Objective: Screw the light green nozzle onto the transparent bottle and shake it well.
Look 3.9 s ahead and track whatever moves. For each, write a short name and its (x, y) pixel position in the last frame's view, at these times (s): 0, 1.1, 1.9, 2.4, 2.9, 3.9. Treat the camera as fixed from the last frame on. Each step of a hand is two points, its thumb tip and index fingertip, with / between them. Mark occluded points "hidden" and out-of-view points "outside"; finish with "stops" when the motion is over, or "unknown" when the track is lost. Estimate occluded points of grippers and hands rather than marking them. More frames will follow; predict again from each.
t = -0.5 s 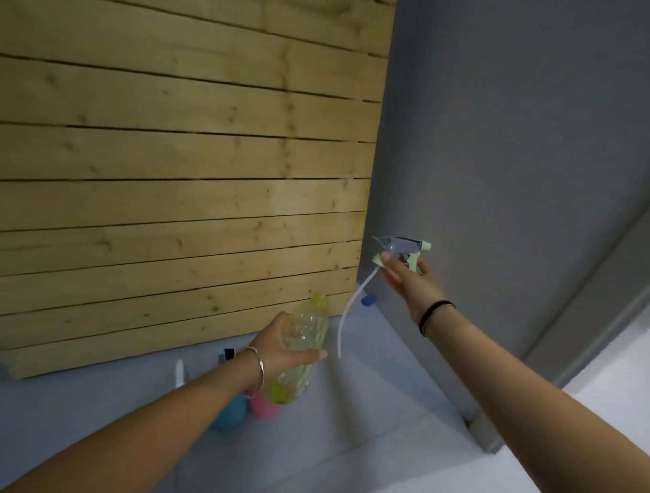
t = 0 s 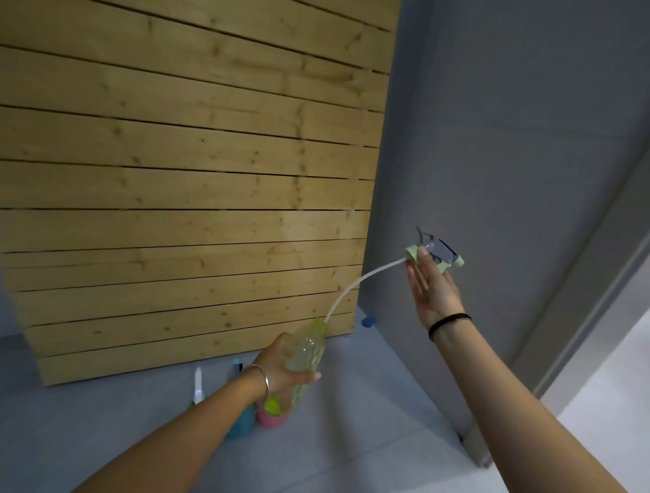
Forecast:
transparent yellowish bottle: (300, 366) (315, 351) (313, 333) (318, 307) (320, 297) (320, 284)
light green and grey spray nozzle: (435, 253) (355, 282) (355, 264) (381, 254) (391, 264) (396, 259)
left hand: (321, 377)/(301, 344) (339, 356)/(322, 314) (343, 327)/(311, 264) (305, 275)/(293, 280) (294, 275)/(303, 285) (312, 289)/(292, 269)
right hand: (421, 250)/(423, 248) (336, 292)/(338, 291) (327, 277)/(327, 274) (347, 264)/(349, 262) (358, 266)/(361, 264) (364, 258)/(363, 258)

